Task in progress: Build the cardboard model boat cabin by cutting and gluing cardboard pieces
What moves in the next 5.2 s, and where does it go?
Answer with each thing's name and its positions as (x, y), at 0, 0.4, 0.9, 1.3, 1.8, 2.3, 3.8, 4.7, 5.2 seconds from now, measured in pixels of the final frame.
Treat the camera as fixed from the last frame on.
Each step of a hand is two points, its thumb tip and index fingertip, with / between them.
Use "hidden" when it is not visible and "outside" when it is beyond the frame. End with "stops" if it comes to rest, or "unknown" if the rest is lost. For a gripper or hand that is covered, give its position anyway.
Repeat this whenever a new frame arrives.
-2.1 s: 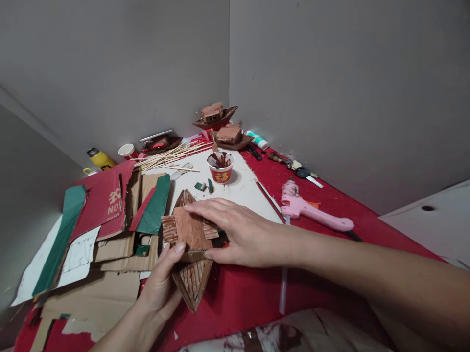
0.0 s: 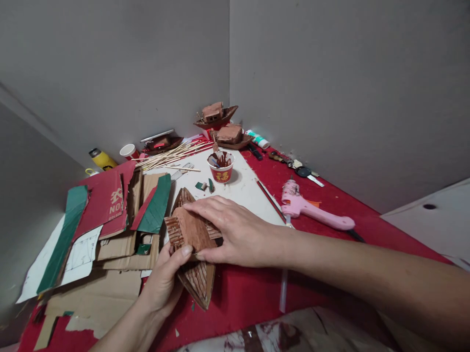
brown cardboard model boat: (192, 246) (191, 245) (190, 246) (190, 244) (189, 245) (189, 247) (175, 244) stops
pink hot glue gun: (306, 208) (306, 208) (306, 208) (306, 208) (306, 208) (306, 208) (321, 256) (260, 265) (271, 267)
left hand: (192, 244)/(193, 229) (187, 241)/(191, 232) (187, 242)/(189, 234) (185, 241)/(184, 235) (183, 239)/(190, 231) (184, 240)/(191, 228) (161, 239)/(172, 232) (164, 241)/(182, 229) (168, 238)/(183, 227)
right hand: (199, 255)/(184, 209) (202, 257)/(181, 208) (202, 255)/(178, 210) (205, 254)/(180, 210) (209, 249)/(184, 207) (209, 250)/(182, 210) (293, 277)/(269, 261) (241, 289)/(251, 271) (239, 291)/(254, 268)

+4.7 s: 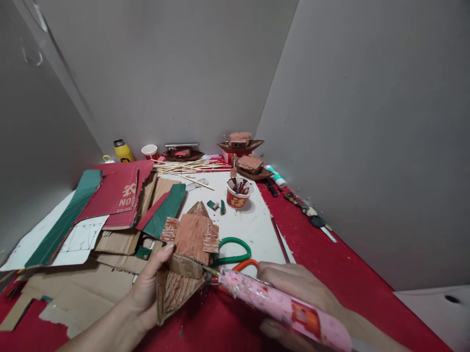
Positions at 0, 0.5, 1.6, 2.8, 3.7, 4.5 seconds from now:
brown cardboard model boat: (187, 255) (186, 255) (187, 257) (183, 257) (191, 265) (193, 267)
pink hot glue gun: (283, 307) (285, 313) (291, 320) hidden (299, 260) (299, 260)
left hand: (173, 248)/(192, 242) (179, 247)/(194, 240) (172, 250)/(189, 240) (168, 248)/(187, 238) (178, 255)/(188, 246) (178, 260)/(185, 240)
right hand: (257, 328)/(263, 310) (245, 329)/(261, 306) (240, 330)/(266, 309) unknown

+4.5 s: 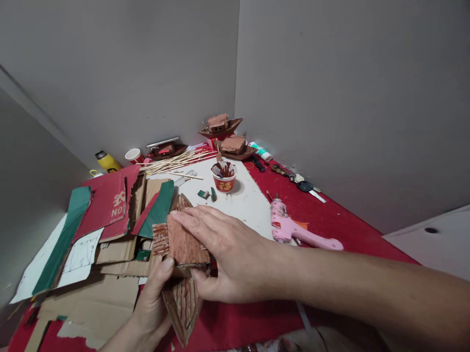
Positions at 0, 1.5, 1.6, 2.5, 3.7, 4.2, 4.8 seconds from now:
brown cardboard model boat: (184, 261) (183, 255) (181, 253) (167, 241) (161, 251) stops
scissors with green and orange handles: (210, 257) (210, 257) (210, 257) (210, 257) hidden (180, 258) (179, 254)
left hand: (171, 257)/(178, 236) (164, 242)/(180, 234) (165, 241)/(180, 235) (150, 235)/(168, 228) (142, 238)/(156, 223) (142, 239)/(150, 226) (141, 237)/(156, 226)
right hand: (197, 268)/(172, 216) (196, 255)/(171, 209) (195, 254)/(171, 209) (274, 248)/(260, 231) unknown

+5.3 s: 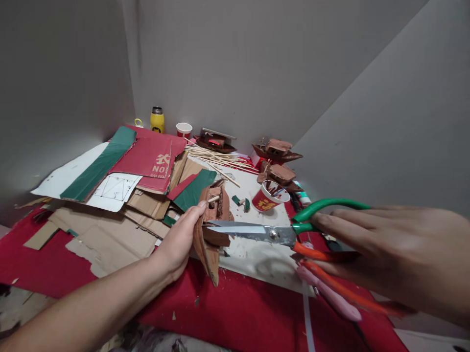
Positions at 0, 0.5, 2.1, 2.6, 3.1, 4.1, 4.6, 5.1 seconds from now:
brown cardboard model boat: (211, 225) (212, 229) (215, 223) (214, 224) (215, 222) (212, 220) (202, 210) (222, 217)
scissors with green and orange handles: (297, 237) (296, 238) (297, 238) (298, 241) (305, 237) (319, 230) (251, 248) (286, 265)
left hand: (205, 202)/(219, 204) (208, 202)/(218, 209) (209, 202)/(221, 199) (211, 201)/(222, 199) (209, 201)/(222, 201) (198, 198)/(220, 199) (189, 196)/(207, 197) (197, 205)/(216, 199)
right hand: (320, 241)/(320, 238) (318, 242)/(317, 236) (317, 244)/(337, 249) (323, 255)/(335, 248) unknown

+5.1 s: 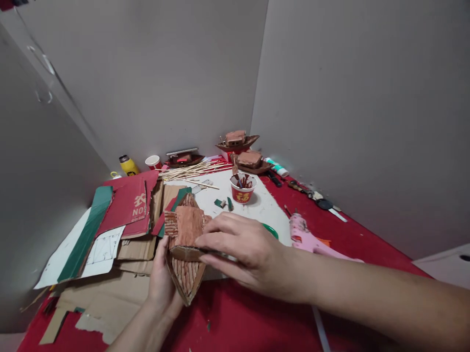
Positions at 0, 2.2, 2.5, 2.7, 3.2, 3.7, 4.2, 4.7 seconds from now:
brown cardboard model boat: (187, 243) hidden (201, 257) (199, 247) (200, 212) (182, 232) (158, 230) (156, 229)
scissors with green and orange handles: (267, 233) (267, 233) (267, 233) (267, 233) (267, 233) (267, 233) (241, 245) (240, 243)
right hand: (206, 258)/(197, 251) (237, 205)/(234, 186) (233, 222)/(225, 214) (234, 224)/(230, 219) (239, 219)/(233, 214) (228, 252)/(216, 238) (252, 250)/(250, 251) (245, 253)/(239, 235)

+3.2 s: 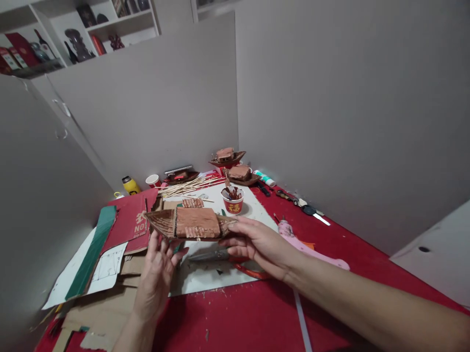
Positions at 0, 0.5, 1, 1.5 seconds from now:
brown cardboard model boat: (192, 223) (177, 241) (159, 243) (156, 241)
left hand: (159, 249)/(161, 223) (148, 240)/(153, 224) (134, 237)/(141, 222) (134, 236)/(140, 216)
right hand: (226, 228)/(221, 223) (212, 253)/(206, 245) (244, 257)/(242, 258) (238, 261)/(232, 244)

